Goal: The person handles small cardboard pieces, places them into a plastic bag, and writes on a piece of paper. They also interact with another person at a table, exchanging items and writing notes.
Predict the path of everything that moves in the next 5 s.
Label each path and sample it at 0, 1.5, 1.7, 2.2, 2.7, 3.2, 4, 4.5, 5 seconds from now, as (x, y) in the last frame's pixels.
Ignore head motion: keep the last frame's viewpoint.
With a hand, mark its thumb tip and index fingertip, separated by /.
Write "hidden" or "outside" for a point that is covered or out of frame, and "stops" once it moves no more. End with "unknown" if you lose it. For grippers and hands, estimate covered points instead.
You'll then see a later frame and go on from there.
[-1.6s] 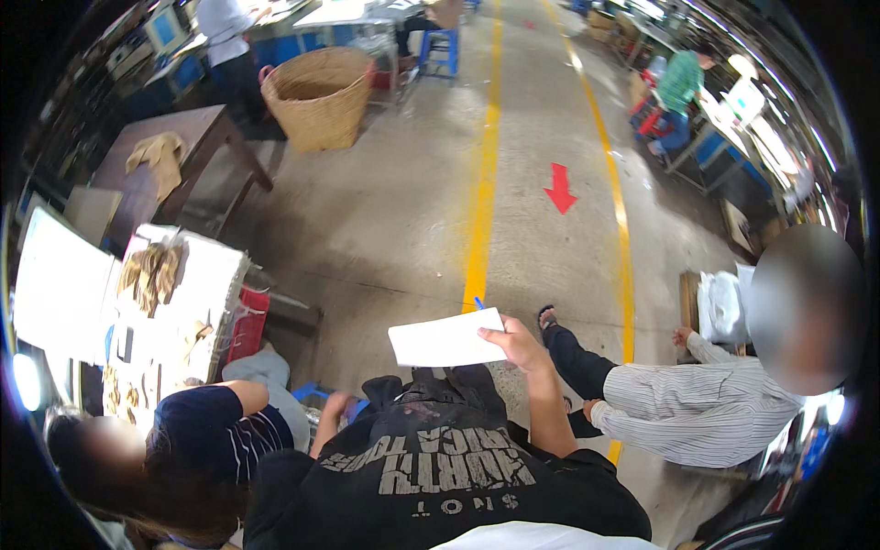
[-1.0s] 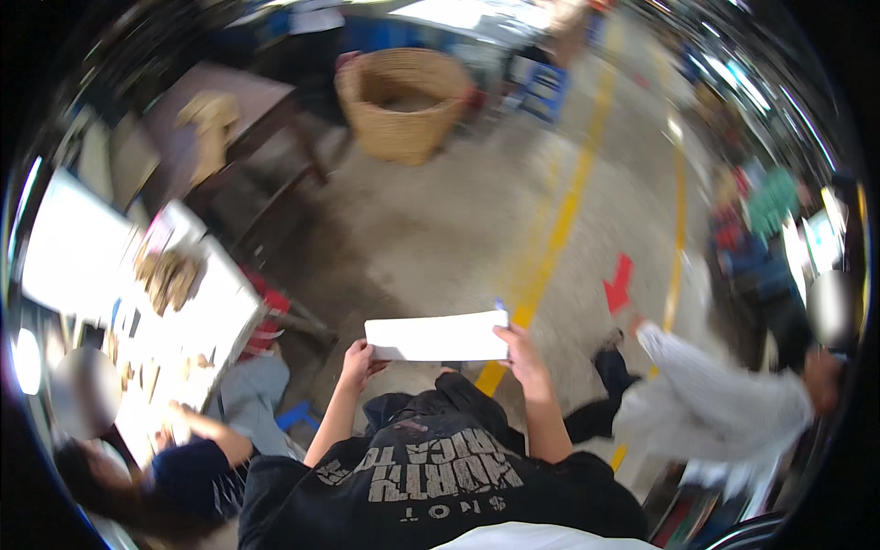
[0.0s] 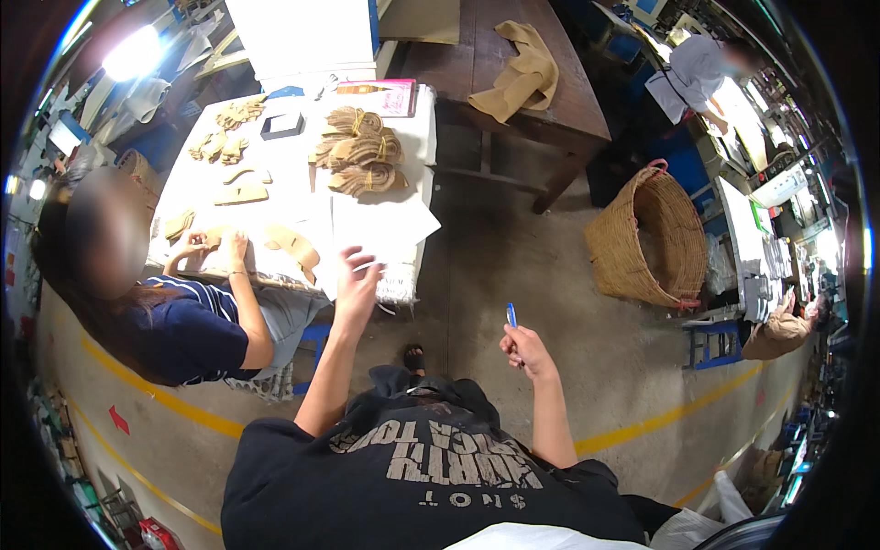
blue ballpoint pen: (513, 323) (506, 296) (502, 286) (507, 271) (508, 277) (521, 290) (511, 211) (624, 177) (685, 26)
clear plastic bag of tan pieces: hidden (409, 182) (409, 182) (392, 198) (411, 188) (439, 150) (529, 100) (595, 104) (623, 68)
left hand: (378, 267)/(358, 248) (470, 187)/(466, 184) (408, 240)/(387, 246) (380, 248)/(372, 254) (380, 225)/(380, 225) (382, 213)/(388, 213) (506, 181)/(504, 193) (606, 160)/(620, 169) (579, 52)/(588, 41)
right hand: (507, 326)/(509, 342) (510, 301)/(516, 296) (507, 292)/(514, 287) (510, 274)/(517, 272) (513, 280)/(519, 279) (524, 292)/(528, 294) (512, 222)/(507, 203) (608, 179)/(618, 183) (664, 16)/(665, 22)

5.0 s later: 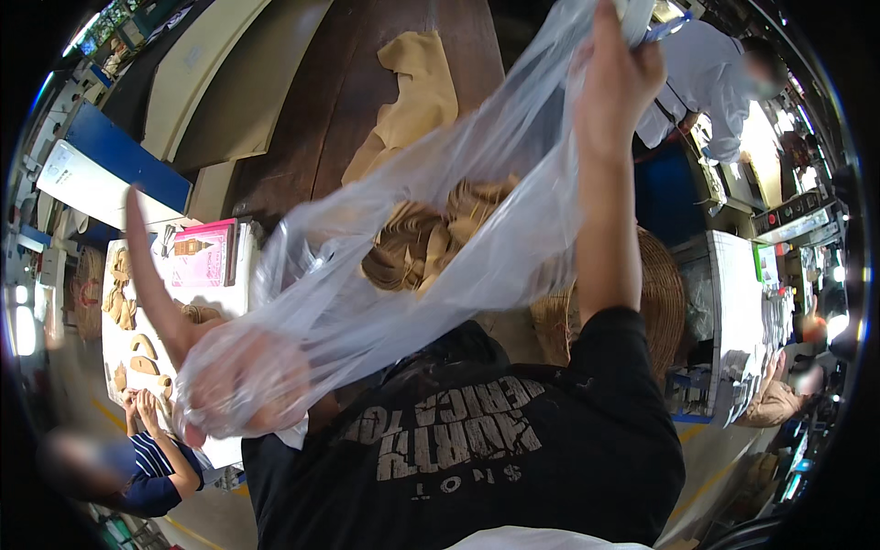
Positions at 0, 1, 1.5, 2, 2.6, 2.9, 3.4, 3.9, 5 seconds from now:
blue ballpoint pen: (665, 29) (596, 56) (604, 78) (635, 119) (638, 117) (616, 80) (615, 69) (640, 85) (613, 62)
clear plastic bag of tan pieces: (433, 241) (499, 126) (509, 133) (519, 103) (513, 131) (507, 139) (505, 145) (493, 145) (501, 122)
left hand: (208, 409)/(199, 400) (482, 173)/(500, 141) (469, 192)/(469, 174) (411, 190)/(364, 179) (473, 220)/(472, 230) (435, 153)/(437, 145) (484, 170)/(491, 142) (464, 164)/(467, 157) (453, 137)/(445, 114)
right hand: (599, 4)/(604, 21) (576, 72)/(573, 71) (593, 100)/(593, 74) (593, 129)/(594, 115) (605, 122)/(581, 109) (582, 77)/(565, 59) (583, 62)/(571, 51) (596, 75)/(582, 56) (571, 57)/(553, 43)

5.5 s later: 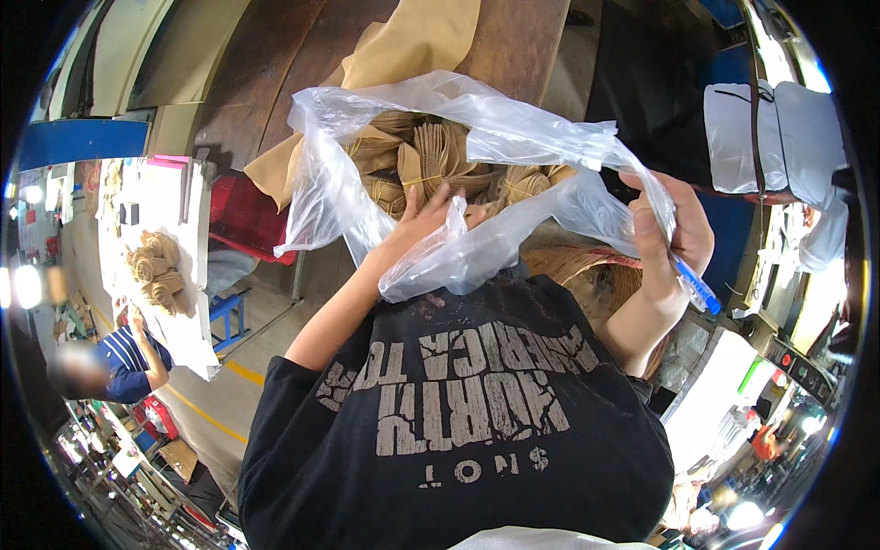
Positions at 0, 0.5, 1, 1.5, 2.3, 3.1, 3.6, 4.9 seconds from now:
blue ballpoint pen: (692, 283) (686, 307) (683, 318) (674, 317) (692, 205) (518, 391) (432, 239) (393, 191)
clear plastic bag of tan pieces: (454, 179) (453, 202) (447, 210) (441, 208) (419, 193) (408, 205) (434, 186) (414, 215)
small white handwritten card: hidden hidden hidden hidden hidden hidden (383, 318) (321, 375)
left hand: (453, 242)/(481, 213) (462, 249)/(472, 223) (431, 264)/(431, 258) (486, 224)/(489, 207) (464, 226)/(465, 208) (326, 299)/(337, 291) (365, 319)/(371, 312) (317, 379)/(309, 357)
right hand: (635, 211)/(630, 176) (636, 226)/(633, 200) (641, 236)/(635, 206) (627, 236)/(616, 199) (639, 127)/(599, 120) (456, 289)/(417, 246) (437, 251)/(451, 230) (394, 219)/(394, 164)

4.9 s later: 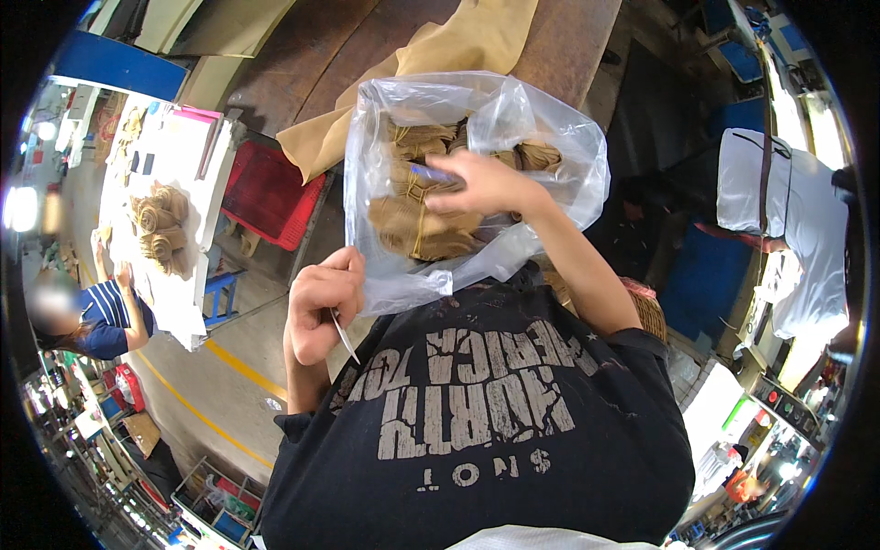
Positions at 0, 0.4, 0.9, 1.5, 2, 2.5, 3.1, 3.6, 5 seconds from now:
blue ballpoint pen: (433, 175) (400, 116) (412, 202) (458, 160) (567, 76) (532, 121) (566, 210) (567, 194) outside
clear plastic bag of tan pieces: (470, 186) (465, 183) (473, 184) (466, 181) (475, 170) (478, 179) (493, 187) (488, 187) (478, 102)
small white handwritten card: (344, 337) (344, 347) (346, 330) (355, 315) (355, 315) (377, 320) (376, 321) (370, 309) (323, 181)
left hand: (338, 341)/(334, 316) (341, 351)/(332, 332) (351, 330)/(338, 312) (357, 314)/(344, 299) (356, 312)/(346, 297) (374, 322)/(370, 304) (370, 322)/(366, 303) (369, 306)/(360, 291) (328, 190)/(321, 170)
right hand: (432, 201)/(436, 150) (404, 155)/(416, 108) (400, 219)/(426, 202) (474, 172)/(470, 152) (592, 83)/(591, 84) (533, 141)/(539, 111) (584, 223)/(577, 204) (571, 210)/(572, 184) (565, 9)/(569, 11)

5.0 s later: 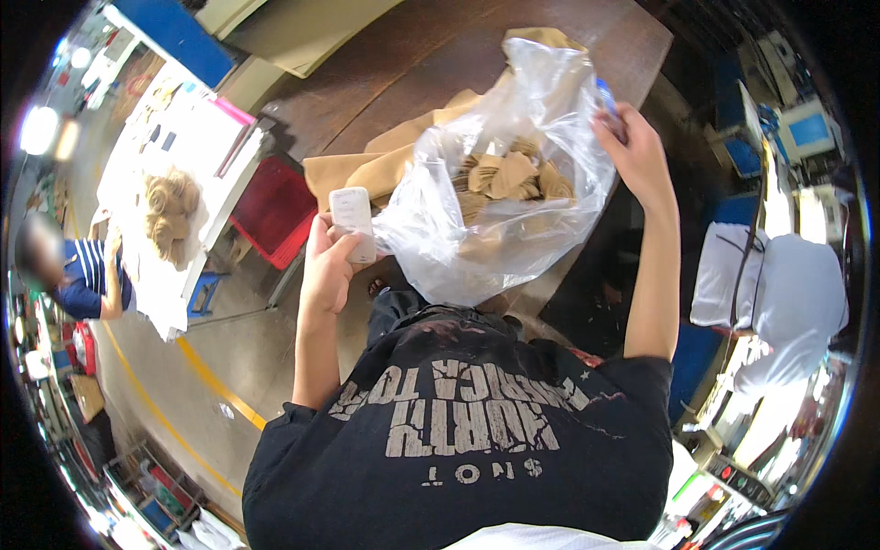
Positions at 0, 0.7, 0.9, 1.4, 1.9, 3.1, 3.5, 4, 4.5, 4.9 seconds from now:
blue ballpoint pen: (608, 103) (381, 221) (200, 259) (132, 265) (150, 306) (193, 248) (241, 238) (284, 252) (611, 463) (514, 376)
clear plastic bag of tan pieces: (502, 186) (470, 197) (470, 197) (470, 197) (470, 197) (470, 197) (470, 197) (470, 197) (506, 220) (513, 207)
small white handwritten card: (352, 224) (249, 222) (197, 223) (137, 238) (123, 246) (145, 261) (211, 218) (250, 214) (620, 348) (476, 345)
bunch of banded tan cardboard bundles: (165, 210) (165, 210) (165, 210) (165, 210) (165, 210) (165, 210) (167, 199) (178, 191) (97, 212) (299, 131)
left hand: (356, 234)/(351, 214) (238, 235)/(249, 193) (179, 234)/(202, 195) (122, 242)/(145, 208) (114, 253)/(128, 217) (137, 264)/(153, 225) (153, 199)/(144, 211) (158, 185)/(164, 190) (73, 243)/(81, 208) (239, 103)/(285, 82)
right hand: (596, 121)/(598, 121) (411, 151)/(353, 177) (169, 242)/(201, 243) (115, 247)/(138, 264) (134, 270)/(143, 277) (176, 246)/(175, 230) (215, 229)/(222, 235) (255, 238)/(268, 236) (619, 385)/(652, 333) (503, 367)/(506, 351)

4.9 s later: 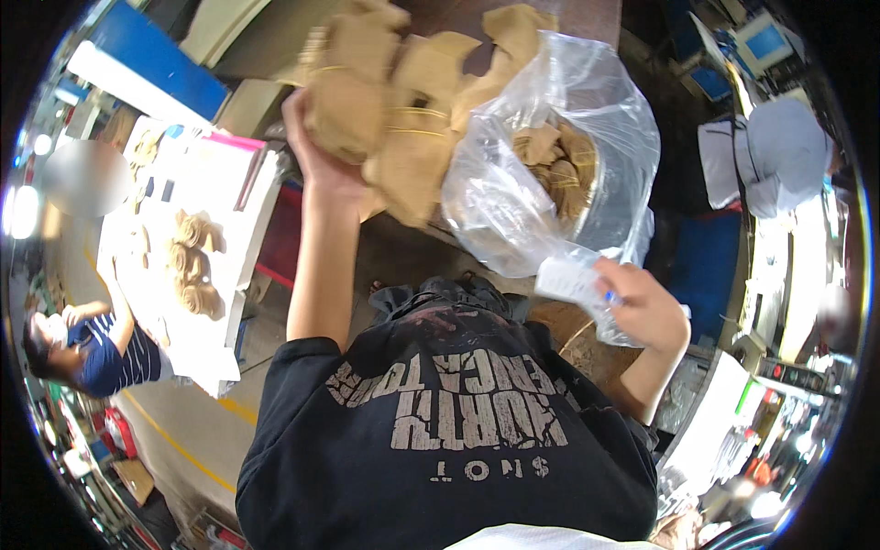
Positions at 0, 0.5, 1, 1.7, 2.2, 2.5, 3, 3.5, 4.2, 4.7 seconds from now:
blue ballpoint pen: (609, 297) (632, 363) (655, 264) (557, 180) (531, 184) (524, 190) (546, 202) (533, 271) (650, 336) (620, 286)
clear plastic bag of tan pieces: (553, 165) (581, 187) (533, 189) (514, 192) (513, 189) (516, 185) (535, 187) (533, 182) (568, 184) (531, 179)
small white handwritten card: (571, 282) (568, 330) (572, 269) (496, 205) (480, 203) (474, 208) (488, 209) (456, 249) (548, 325) (527, 282)
bunch of banded tan cardboard bundles: (382, 117) (579, 215) hidden hidden hidden hidden hidden hidden hidden hidden
bunch of banded tan cardboard bundles: (193, 282) (193, 282) (193, 282) (197, 279) (190, 246) (190, 242) (193, 241) (179, 267) (563, 210) (502, 199)
left hand: (297, 101)/(336, 79) (512, 162)/(476, 123) (264, 230)/(240, 228) (180, 302)/(190, 300) (176, 256)/(179, 255) (168, 237)/(174, 235) (176, 247)/(186, 242) (157, 277)/(170, 261) (552, 182)/(541, 174) (293, 145)/(268, 105)
right hand: (599, 292)/(596, 279) (598, 329)/(598, 316) (590, 269)/(588, 260) (513, 199)/(517, 208) (489, 203)/(493, 208) (487, 204)/(490, 209) (505, 212)/(512, 204) (486, 254)/(488, 244) (576, 315)/(574, 306) (542, 284)/(543, 270)

